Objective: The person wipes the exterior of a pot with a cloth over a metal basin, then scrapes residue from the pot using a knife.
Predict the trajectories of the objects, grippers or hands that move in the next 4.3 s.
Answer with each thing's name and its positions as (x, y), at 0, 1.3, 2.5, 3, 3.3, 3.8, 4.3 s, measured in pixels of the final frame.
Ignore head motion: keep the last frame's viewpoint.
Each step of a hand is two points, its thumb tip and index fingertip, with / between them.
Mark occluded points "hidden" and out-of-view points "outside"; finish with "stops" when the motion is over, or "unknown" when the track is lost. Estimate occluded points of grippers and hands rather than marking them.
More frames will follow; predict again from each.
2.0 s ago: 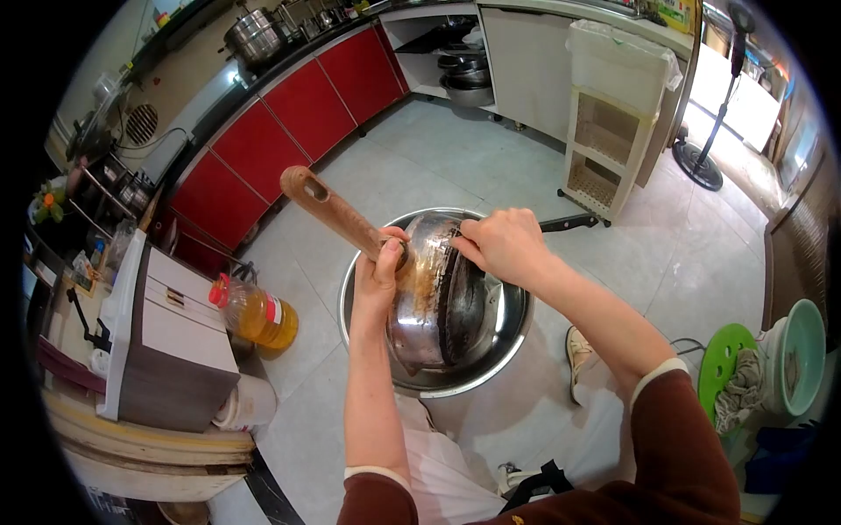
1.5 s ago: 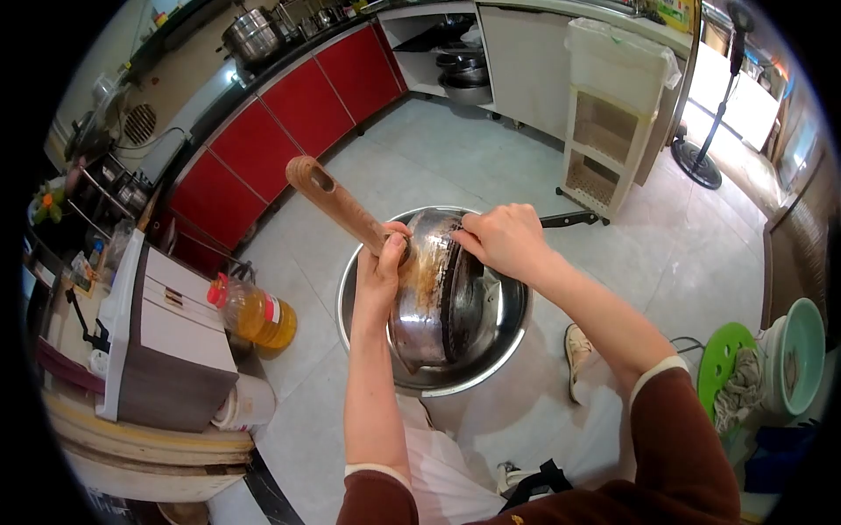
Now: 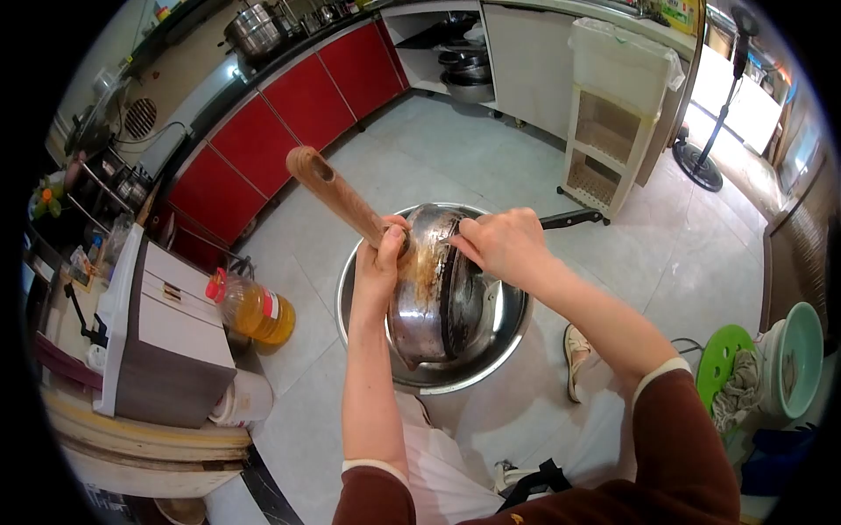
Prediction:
black-handled knife: (547, 223) (540, 238) (537, 229) (537, 226) (535, 225) (532, 240) (530, 238)
left hand: (399, 227)/(407, 230) (399, 223)/(408, 227) (402, 236)/(390, 219) (401, 250)/(411, 248) stops
right hand: (452, 243)/(476, 242) (450, 253)/(472, 253) (444, 235)/(470, 237) (446, 239)/(469, 238) (444, 241)/(466, 239) (442, 259)/(464, 256) (440, 247)/(463, 245)

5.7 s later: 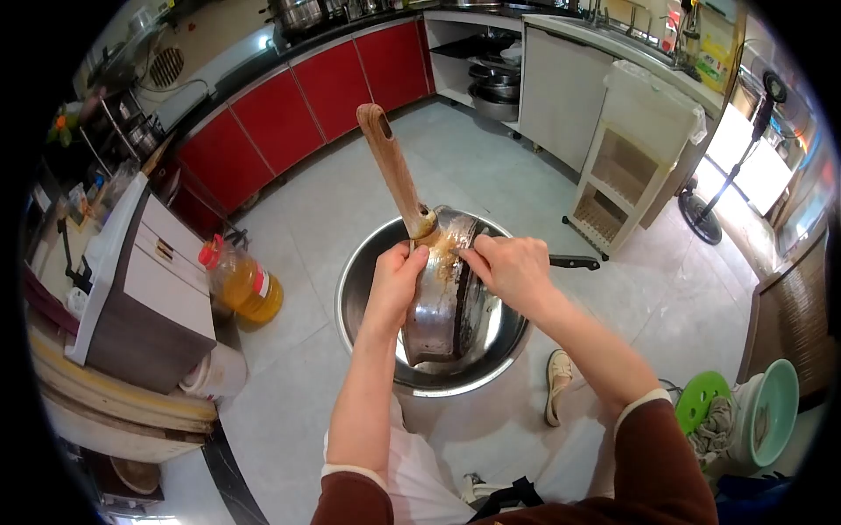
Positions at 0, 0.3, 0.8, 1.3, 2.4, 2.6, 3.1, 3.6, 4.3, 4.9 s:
right hand: (464, 253)/(487, 257) (461, 246)/(488, 255) (455, 260)/(480, 264) (460, 248)/(482, 252) (465, 240)/(488, 249) (464, 243)/(488, 254) (463, 266)/(482, 270) (456, 258)/(478, 262) (455, 270)/(478, 272) (452, 262)/(473, 265)

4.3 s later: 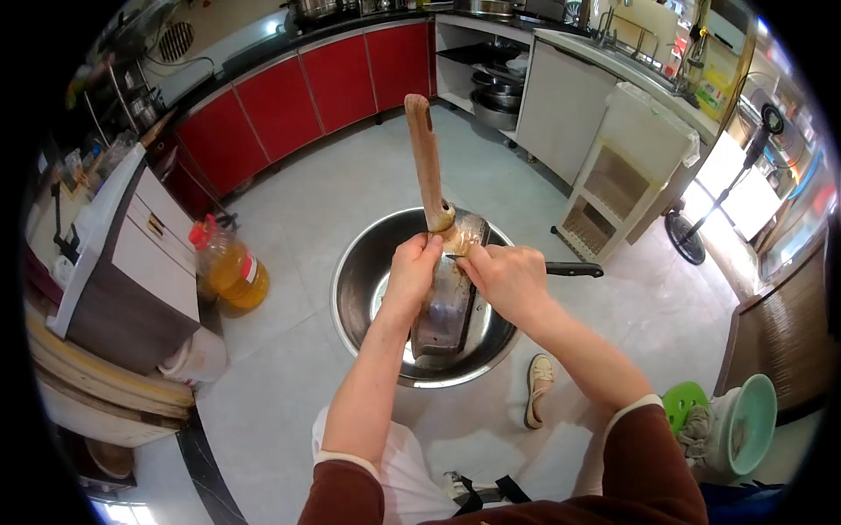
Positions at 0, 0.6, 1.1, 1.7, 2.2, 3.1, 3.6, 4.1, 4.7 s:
black-handled knife: (551, 268) (546, 272) (545, 262) (537, 267) (534, 273) (537, 252) (538, 263) (533, 257) (529, 258)
left hand: (438, 237)/(446, 241) (432, 238)/(439, 244) (433, 241)/(441, 244) (419, 238)/(430, 236) (417, 235)/(430, 236) (419, 237)/(430, 243) (421, 235)/(431, 242) (421, 235)/(429, 245) (414, 232)/(425, 233)
right hand: (462, 263)/(484, 266) (459, 255)/(478, 260) (460, 238)/(479, 247) (451, 240)/(470, 248) (448, 251)/(470, 257) (450, 234)/(473, 241) (450, 245)/(473, 251) (448, 234)/(467, 239) (442, 243)/(465, 250)

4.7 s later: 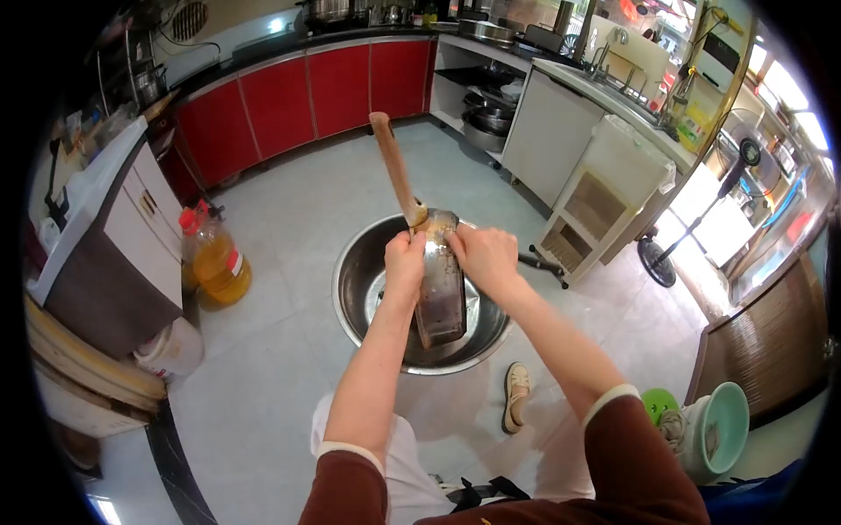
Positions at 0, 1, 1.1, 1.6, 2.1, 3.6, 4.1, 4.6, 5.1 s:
black-handled knife: (523, 259) (535, 281) (527, 285) (531, 250) (537, 255) (542, 252) (538, 261) stops
left hand: (419, 230)/(427, 233) (434, 237)/(435, 240) (429, 234)/(432, 239) (429, 236)/(434, 241) (435, 239)/(439, 242) (430, 239)/(435, 245) stops
right hand: (447, 240)/(466, 249) (461, 251)/(478, 261) (449, 260)/(468, 268) (459, 228)/(471, 232) (465, 228)/(478, 237) stops

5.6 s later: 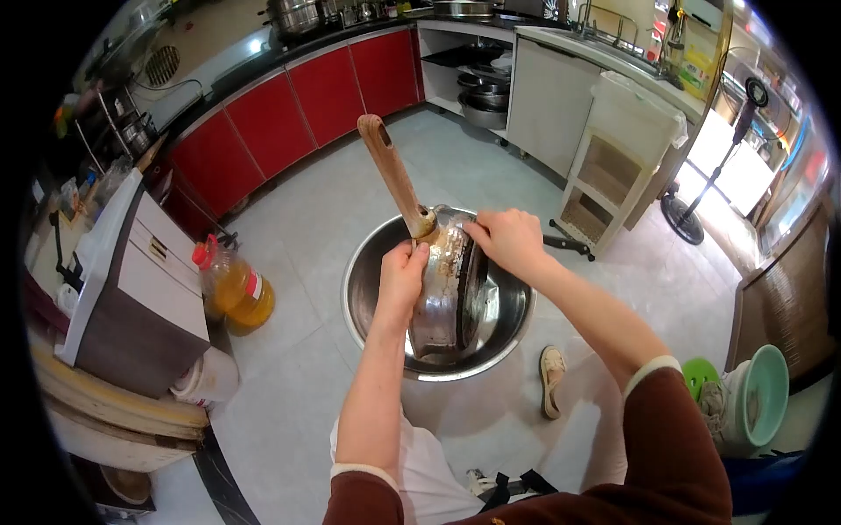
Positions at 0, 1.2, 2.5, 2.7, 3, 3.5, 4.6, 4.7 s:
black-handled knife: (548, 240) (543, 251) (536, 263) (538, 261) (540, 253) (546, 248) (539, 252) (544, 246)
right hand: (466, 225)/(480, 229) (458, 243)/(479, 246) (451, 269)/(472, 270) (455, 261)/(475, 262) (454, 255)/(475, 256) (461, 248)/(484, 251) (453, 261)/(478, 263) (457, 252)/(482, 256)

